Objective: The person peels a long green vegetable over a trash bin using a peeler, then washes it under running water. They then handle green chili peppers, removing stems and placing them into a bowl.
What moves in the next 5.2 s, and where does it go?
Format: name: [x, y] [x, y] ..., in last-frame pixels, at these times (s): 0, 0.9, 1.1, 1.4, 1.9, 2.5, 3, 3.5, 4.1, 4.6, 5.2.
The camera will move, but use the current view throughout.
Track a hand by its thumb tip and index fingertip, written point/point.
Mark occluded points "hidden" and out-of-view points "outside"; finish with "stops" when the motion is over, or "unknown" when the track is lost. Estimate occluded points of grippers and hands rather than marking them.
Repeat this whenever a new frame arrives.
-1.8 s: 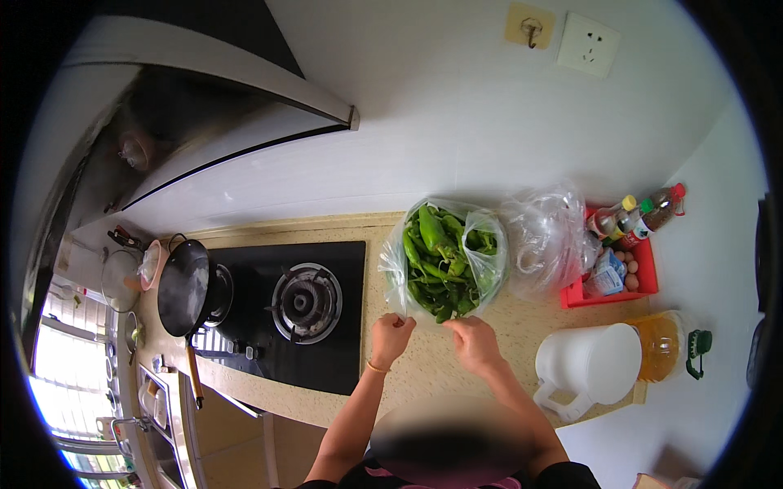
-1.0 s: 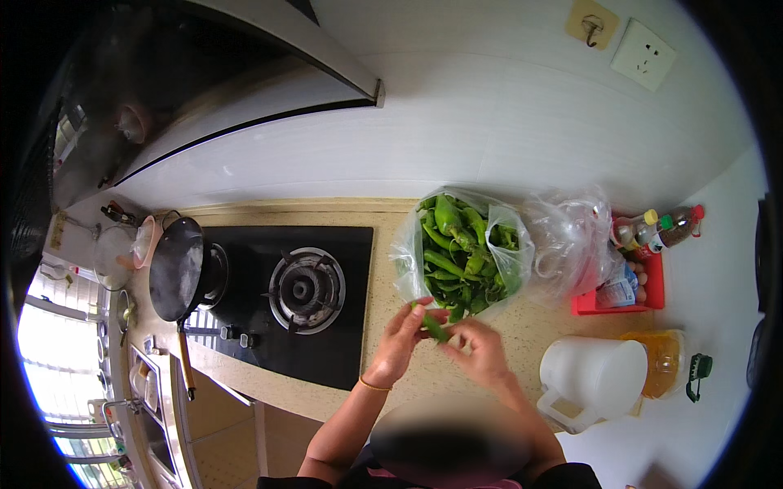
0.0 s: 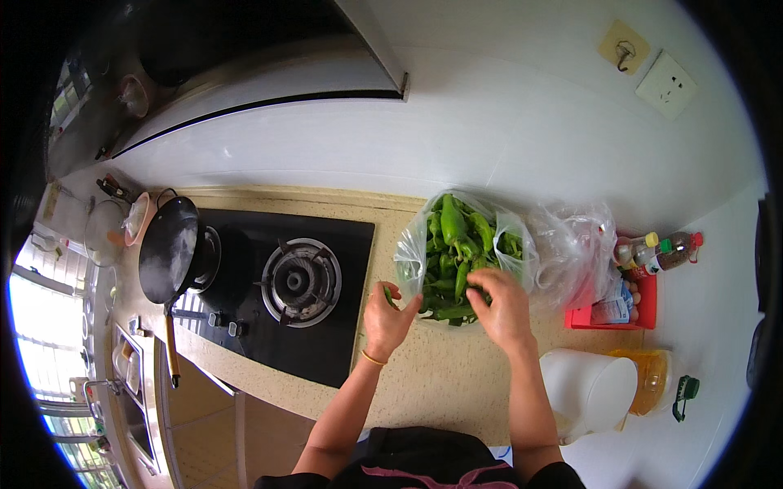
bunch of green chili peppers: [389, 297] [375, 287] [364, 289] [407, 271] [330, 312] [353, 335] [399, 337] [376, 345] [372, 341] [429, 330] [388, 337]
left hand: [415, 299]/[396, 293] [398, 279]/[387, 271] [392, 286]/[377, 273] [423, 264]/[418, 263] [341, 294]/[346, 303] [355, 315]/[363, 315] [389, 311]/[402, 305] [366, 326]/[374, 314] [373, 334]/[372, 315] [399, 298]/[432, 295] [371, 313]/[384, 324]
right hand: [469, 296]/[473, 274] [453, 229]/[442, 225] [459, 236]/[460, 225] [435, 283]/[431, 270] [471, 204]/[477, 215] [480, 196]/[484, 187] [469, 265]/[468, 251] [463, 261]/[457, 253] [446, 286]/[452, 283] [468, 309]/[467, 287] [472, 214]/[465, 213]

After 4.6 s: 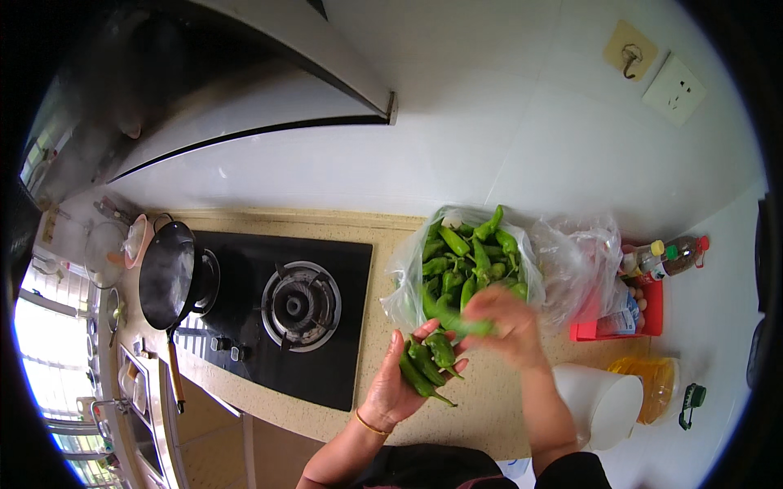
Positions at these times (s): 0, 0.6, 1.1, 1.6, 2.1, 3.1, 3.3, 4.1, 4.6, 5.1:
bunch of green chili peppers: [427, 363] [385, 371] [390, 369] [393, 374] [393, 366] [425, 276] [430, 303] [433, 344] [418, 337] [397, 332]
long slender green chili pepper: hidden hidden hidden [481, 243] [436, 270] stops
left hand: [395, 332]/[429, 327] [367, 348]/[381, 358] [374, 348]/[389, 354] [380, 354]/[394, 359] [391, 346]/[404, 343] [445, 271]/[436, 261] [441, 279]/[451, 280] [424, 318]/[448, 307] [419, 321]/[431, 319] [400, 320]/[410, 321]
right hand: [466, 341]/[464, 320] [469, 230]/[463, 229] [489, 221]/[480, 216] [497, 207]/[490, 197] [471, 299]/[462, 291] [483, 267]/[488, 255] [480, 294]/[498, 250] [513, 267]/[513, 264] [490, 277]/[491, 269] [488, 255]/[492, 250]

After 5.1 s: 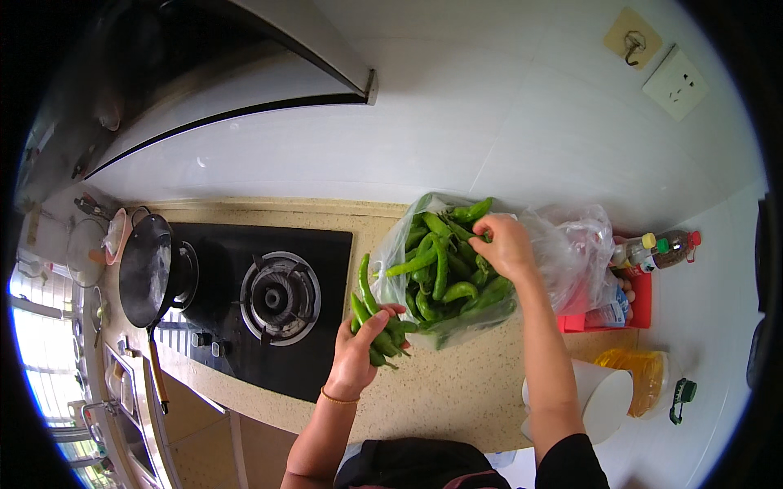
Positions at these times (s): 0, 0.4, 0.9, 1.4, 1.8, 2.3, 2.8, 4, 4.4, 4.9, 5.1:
bunch of green chili peppers: [379, 326] [400, 278] [392, 278] [321, 272] [382, 237] [353, 224] [362, 235] [338, 230] [332, 230] [339, 238] [338, 242]
long light green chili pepper: hidden [477, 234] [507, 246] [480, 264] [480, 264] [480, 264] [480, 264] [480, 264] [480, 264] hidden hidden
left hand: [383, 313]/[393, 314] [423, 284]/[409, 286] [417, 276]/[416, 270] [349, 272]/[339, 262] [392, 251]/[374, 245] [365, 238]/[348, 238] [377, 247]/[367, 247] [357, 239]/[352, 243] [351, 239]/[347, 241] [356, 248]/[349, 248] [355, 252]/[348, 251]
right hand: [475, 244]/[479, 240] [475, 239]/[484, 229] [538, 248]/[548, 233] [471, 299]/[463, 287] [421, 253]/[418, 252] [403, 261]/[402, 260] [507, 264]/[506, 261] [486, 257]/[486, 239] [405, 274]/[397, 264] [494, 276]/[482, 268] [501, 271]/[498, 253]

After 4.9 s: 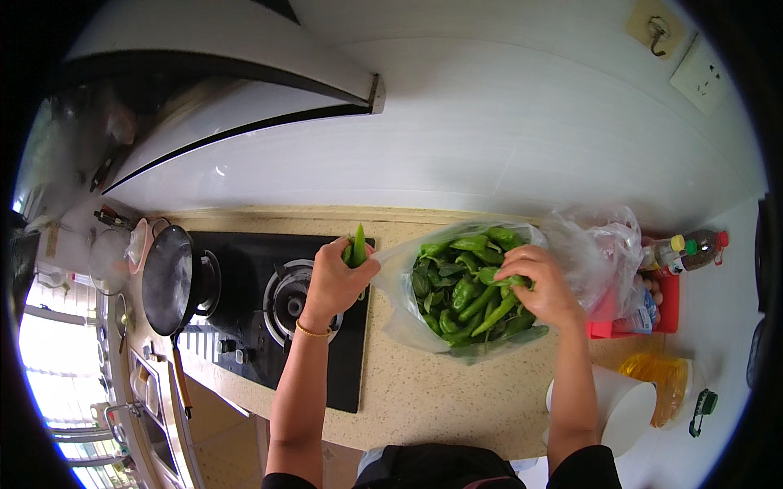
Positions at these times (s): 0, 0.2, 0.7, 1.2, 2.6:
bunch of green chili peppers: [355, 251] [354, 254] [338, 305] [363, 383] [383, 381]
thick green chili pepper: [502, 278] [509, 265] [530, 256] stops
left hand: [373, 260]/[367, 260] [372, 263]/[366, 263] [377, 308]/[368, 280] [385, 388]/[386, 375] [371, 376]/[390, 370]
right hand: [517, 285]/[504, 277] [524, 280]/[520, 261] [497, 319]/[507, 299] [434, 274]/[436, 269] [442, 261]/[446, 251]

